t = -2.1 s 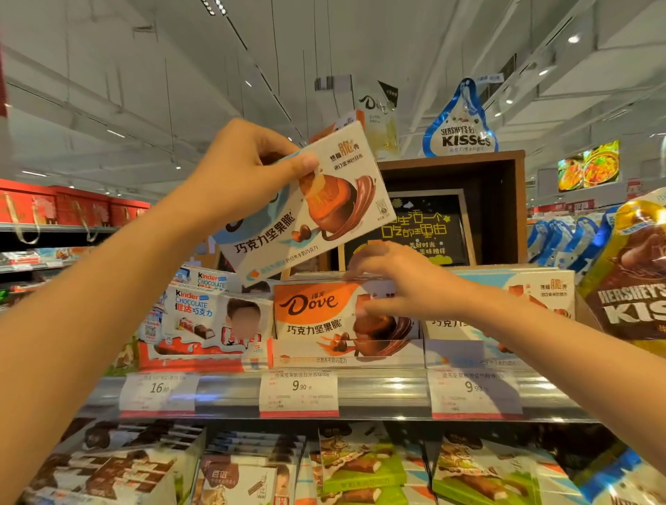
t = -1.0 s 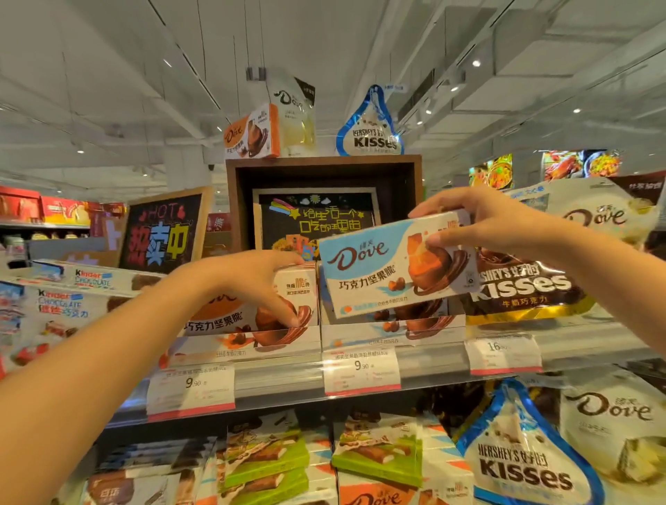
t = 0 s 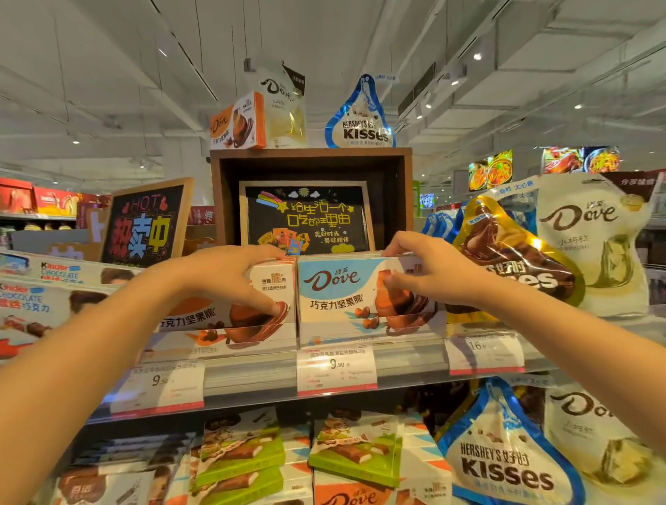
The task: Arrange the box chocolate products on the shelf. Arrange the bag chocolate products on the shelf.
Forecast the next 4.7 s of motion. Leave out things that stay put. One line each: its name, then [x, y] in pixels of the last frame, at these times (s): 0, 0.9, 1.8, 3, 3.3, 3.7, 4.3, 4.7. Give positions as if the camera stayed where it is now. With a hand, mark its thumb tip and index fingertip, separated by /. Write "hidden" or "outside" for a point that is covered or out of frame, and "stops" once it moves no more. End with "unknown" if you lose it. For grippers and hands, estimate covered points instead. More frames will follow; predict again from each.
brown and gold Kisses bag: [505, 266] [505, 266] [508, 266] [628, 328] outside outside outside outside
white Dove chocolate pouch: [593, 245] [593, 245] [590, 245] [643, 266] [636, 304] [622, 365] [520, 424] [536, 425]
left hand: [281, 310]/[295, 263] [462, 227]/[453, 225] [500, 254]/[464, 238] [585, 261]/[587, 271] [665, 316]/[605, 323] outside/[636, 408] [525, 451]/[534, 461] [620, 472]/[517, 448]
right hand: [381, 274]/[384, 259] [521, 227]/[517, 220] [603, 257]/[650, 214] outside outside [660, 399]/[632, 389] [536, 461]/[520, 412] [520, 433]/[519, 439]

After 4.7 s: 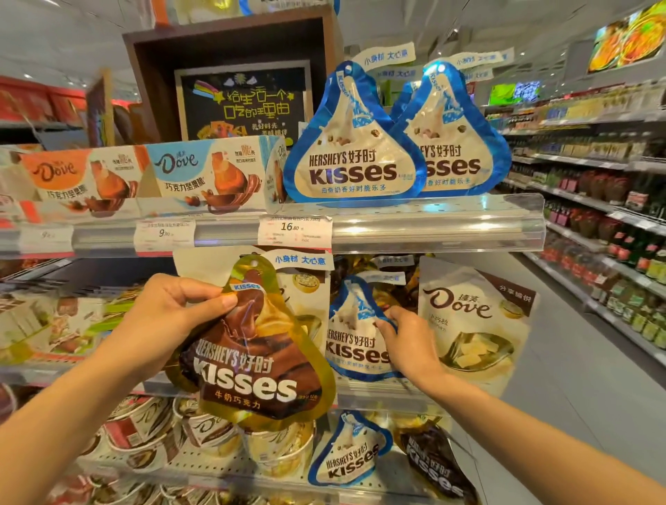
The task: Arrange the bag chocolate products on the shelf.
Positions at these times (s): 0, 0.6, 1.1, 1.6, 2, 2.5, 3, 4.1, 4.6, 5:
brown and gold Kisses bag: [255, 352] [209, 333] [229, 325] [221, 311] [249, 319] [302, 344] [362, 320] [366, 342] stops
white Dove chocolate pouch: [291, 292] [258, 266] [274, 258] [267, 249] [293, 254] [333, 278] [235, 336] [316, 350] [325, 372] [346, 401]
blue and white Kisses bag: [359, 333] [358, 276] [362, 123] [348, 134] [351, 147] stops
white Dove chocolate pouch: [473, 328] [473, 328] [473, 328] [473, 328] [473, 328] [473, 328] [473, 328] [473, 328] [489, 329] [432, 393]
left hand: [239, 312]/[248, 301] [199, 265]/[196, 268] [216, 257]/[214, 261] [216, 248]/[217, 252] [236, 263]/[242, 269] [286, 295]/[293, 299] [213, 316]/[223, 307] [293, 326]/[307, 319] [310, 336]/[324, 342] [362, 362]/[368, 363]
right hand: [378, 316]/[378, 321] [384, 250]/[380, 260] [398, 101]/[402, 116] [380, 115]/[395, 132] [389, 138]/[399, 110] [323, 331]/[353, 336] [385, 310]/[394, 327] [491, 317]/[558, 293] [525, 307]/[524, 335] [455, 349]/[449, 352]

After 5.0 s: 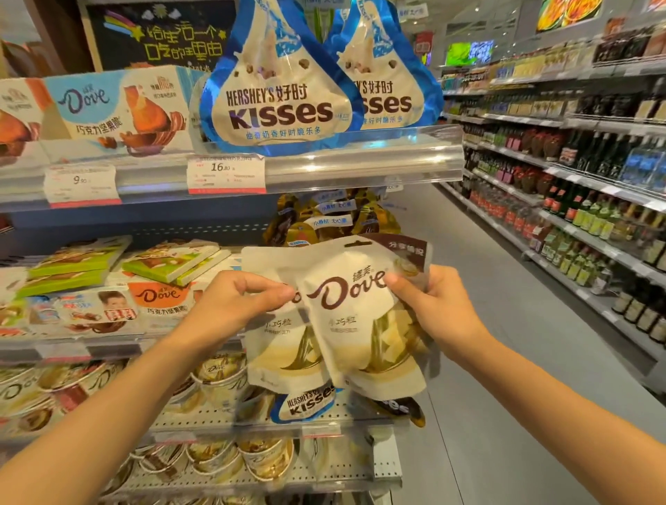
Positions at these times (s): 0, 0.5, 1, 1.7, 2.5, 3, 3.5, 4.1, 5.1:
white Dove chocolate pouch: [279, 323] hidden hidden hidden hidden hidden hidden hidden [299, 334]
white Dove chocolate pouch: [364, 314] [301, 349] [292, 359] [270, 371] [272, 354] [268, 355] [239, 367] [211, 380] [263, 399]
brown and gold Kisses bag: [404, 408] [404, 408] [383, 384] [378, 388] [384, 279] [388, 279] [390, 269] stops
blue and white Kisses bag: [305, 403] [305, 403] [305, 403] [305, 403] [305, 403] [305, 403] [305, 403] [302, 390] [310, 417]
left hand: [296, 289]/[305, 293] [290, 321]/[265, 287] [277, 335]/[275, 318] [254, 348]/[251, 330] [260, 328]/[256, 311] [254, 330]/[250, 312] [226, 346]/[221, 324] [201, 365]/[195, 345] [270, 377]/[265, 366]
right hand: [385, 274]/[378, 277] [345, 323]/[344, 325] [391, 386]/[405, 377] [381, 366]/[386, 365] [394, 250]/[392, 254] [401, 281]/[423, 248] [344, 375]/[346, 376] [316, 386]/[320, 383] [319, 369]/[314, 362]

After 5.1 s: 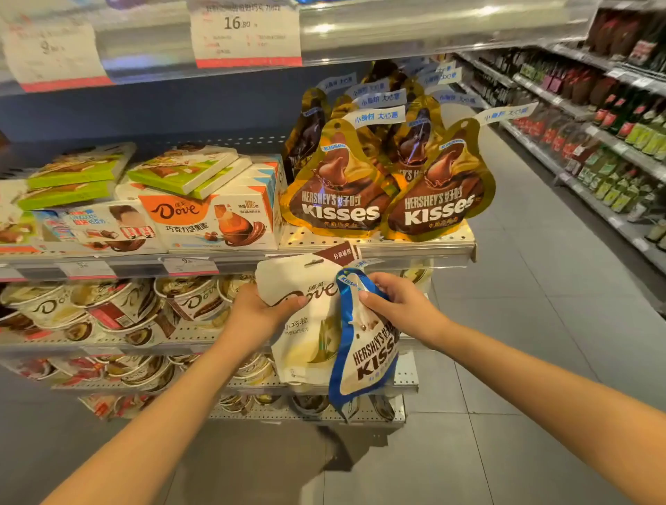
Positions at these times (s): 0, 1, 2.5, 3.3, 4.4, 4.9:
white Dove chocolate pouch: [335, 255] [367, 271] hidden hidden hidden hidden
white Dove chocolate pouch: [304, 321] [348, 320] [331, 300] stops
blue and white Kisses bag: [364, 342] [402, 345] [429, 323] [442, 234] outside outside
left hand: [305, 298]/[300, 288] [338, 311]/[343, 310] [307, 310]/[310, 298] [294, 101]/[300, 8] [285, 79]/outside [285, 79]/outside
right hand: [358, 292]/[352, 284] [405, 312]/[401, 317] [444, 300]/[449, 296] [443, 203]/[449, 220] outside outside

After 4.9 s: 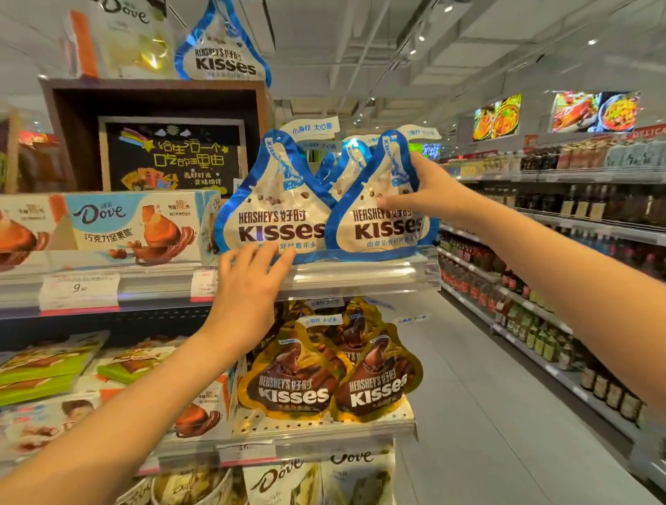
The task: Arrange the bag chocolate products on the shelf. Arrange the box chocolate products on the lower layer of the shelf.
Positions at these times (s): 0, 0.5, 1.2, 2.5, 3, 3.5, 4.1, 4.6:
blue and white Kisses bag: [383, 203] [376, 204] [359, 201] hidden hidden hidden hidden hidden
stack of green and white chocolate boxes: [140, 361] [140, 361] [140, 361] [133, 343] [143, 348] [105, 347] outside outside
stack of green and white chocolate boxes: [44, 370] [44, 370] [44, 370] [44, 370] [58, 368] [52, 354] outside outside
left hand: [255, 301]/[280, 250] [256, 301]/[282, 251] [140, 387]/[144, 370] [122, 382]/[140, 332] [31, 412]/[66, 396] [27, 392]/[36, 353] outside outside
right hand: [375, 201]/[384, 173] [369, 208]/[403, 152] [218, 365]/[221, 361] [164, 339]/[164, 335] [167, 343]/[168, 341] [142, 339]/[134, 324] outside outside

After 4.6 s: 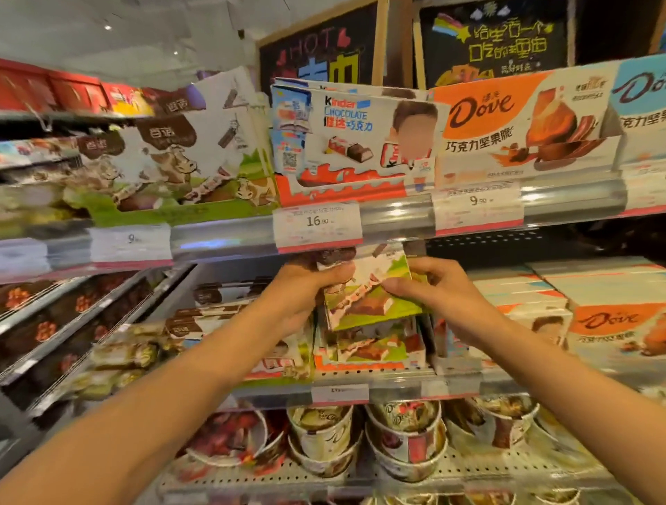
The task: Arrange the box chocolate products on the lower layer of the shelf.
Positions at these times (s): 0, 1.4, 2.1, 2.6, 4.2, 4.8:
stack of green and white chocolate boxes: [369, 286] [289, 275] [204, 291] [205, 296] hidden hidden
stack of green and white chocolate boxes: [349, 312] [181, 368] [197, 377] [197, 374] [198, 370] [221, 341]
Kinder chocolate box: hidden hidden hidden hidden [308, 272] [356, 275]
left hand: [351, 270]/[349, 253] [198, 376]/[205, 356] [200, 382]/[215, 356] [201, 379]/[215, 350] [209, 371]/[217, 354] [227, 338]/[245, 311]
right hand: [384, 279]/[380, 269] [308, 259]/[318, 230] [217, 272]/[230, 263] [222, 299]/[218, 289] [339, 261]/[345, 269] [380, 243]/[377, 229]

